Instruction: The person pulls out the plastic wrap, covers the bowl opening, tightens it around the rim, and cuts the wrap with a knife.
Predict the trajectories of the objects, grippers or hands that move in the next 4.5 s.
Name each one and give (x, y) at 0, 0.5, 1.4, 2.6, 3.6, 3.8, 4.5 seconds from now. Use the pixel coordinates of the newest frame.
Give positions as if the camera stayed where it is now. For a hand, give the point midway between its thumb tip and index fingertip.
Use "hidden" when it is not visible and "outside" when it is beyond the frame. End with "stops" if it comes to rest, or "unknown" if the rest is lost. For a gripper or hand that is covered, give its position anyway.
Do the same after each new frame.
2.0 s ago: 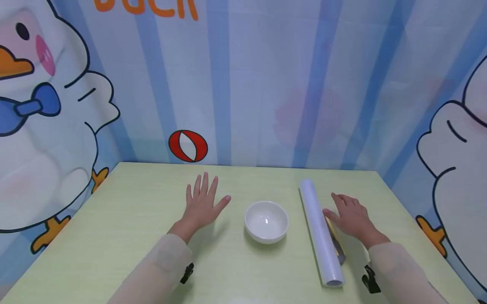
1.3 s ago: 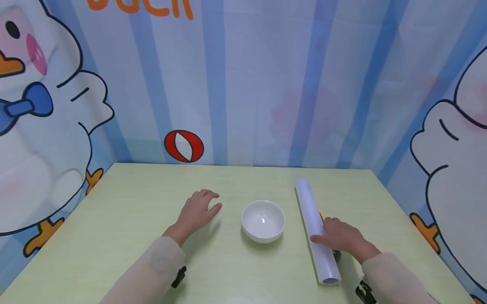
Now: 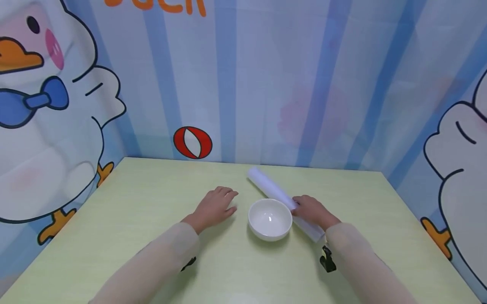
roll of clear plastic wrap: (284, 201) (277, 198) (268, 197) (264, 196) stops
left hand: (237, 197) (245, 187) (241, 188) (232, 190) (233, 186) (233, 183) (232, 179)
right hand: (286, 204) (283, 199) (295, 203) (292, 196) (275, 192) (276, 192) (281, 192)

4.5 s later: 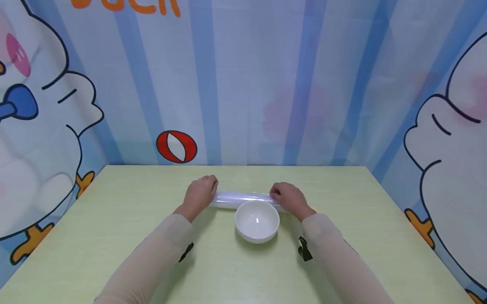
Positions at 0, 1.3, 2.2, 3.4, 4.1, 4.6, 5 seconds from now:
left hand: (219, 182) (227, 186) (226, 182) (225, 174) (224, 170) (223, 165) (222, 160)
right hand: (268, 192) (277, 194) (279, 189) (280, 178) (281, 173) (281, 168) (282, 164)

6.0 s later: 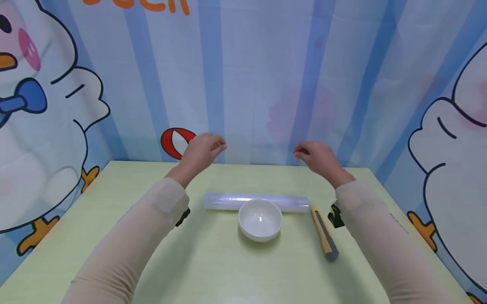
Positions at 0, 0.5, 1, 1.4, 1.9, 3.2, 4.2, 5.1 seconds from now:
left hand: (228, 149) (227, 143) (227, 144) (224, 160) (217, 193) (225, 234) (228, 227) (233, 219)
right hand: (290, 155) (292, 150) (293, 152) (295, 166) (292, 193) (288, 239) (282, 232) (282, 228)

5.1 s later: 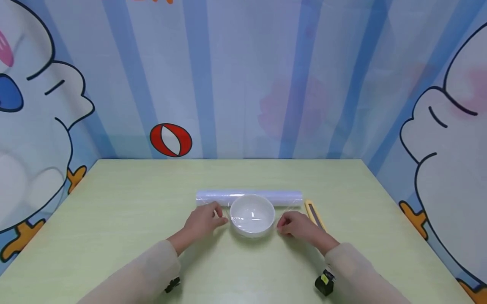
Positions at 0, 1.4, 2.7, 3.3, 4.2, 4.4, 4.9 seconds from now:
left hand: (226, 215) (234, 211) (239, 213) (244, 216) (233, 214) stops
right hand: (276, 223) (267, 218) (264, 223) (254, 222) (263, 224) stops

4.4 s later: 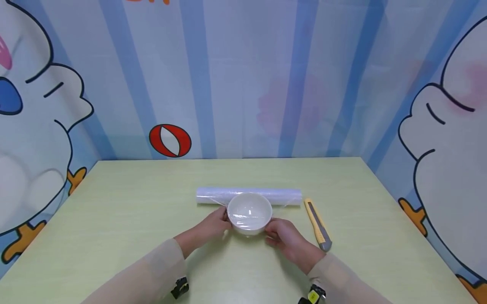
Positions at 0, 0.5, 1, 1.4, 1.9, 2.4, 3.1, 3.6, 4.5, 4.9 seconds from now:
roll of clear plastic wrap: (249, 192) (249, 192) (249, 192) (249, 192) (248, 193) (249, 193) (254, 195) (260, 200) (264, 203) (265, 203)
right hand: (263, 222) (263, 221) (262, 222) (268, 220) (284, 188) (283, 196) (287, 206) (289, 216) (287, 209) (268, 192)

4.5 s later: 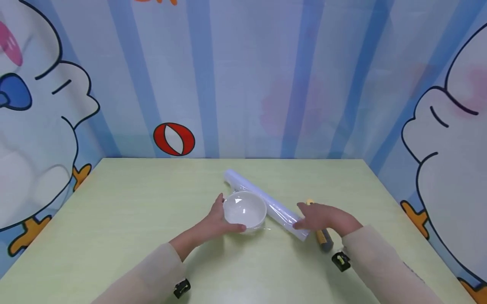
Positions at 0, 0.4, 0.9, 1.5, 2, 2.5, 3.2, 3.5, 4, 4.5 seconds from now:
roll of clear plastic wrap: (266, 203) (267, 203) (268, 205) (276, 210) (279, 217) (278, 218) (281, 224) (284, 226) (287, 233) (287, 234)
right hand: (289, 209) (271, 192) (270, 203) (276, 206) (279, 213) (270, 197) (277, 203) (280, 204) (283, 209) (284, 211)

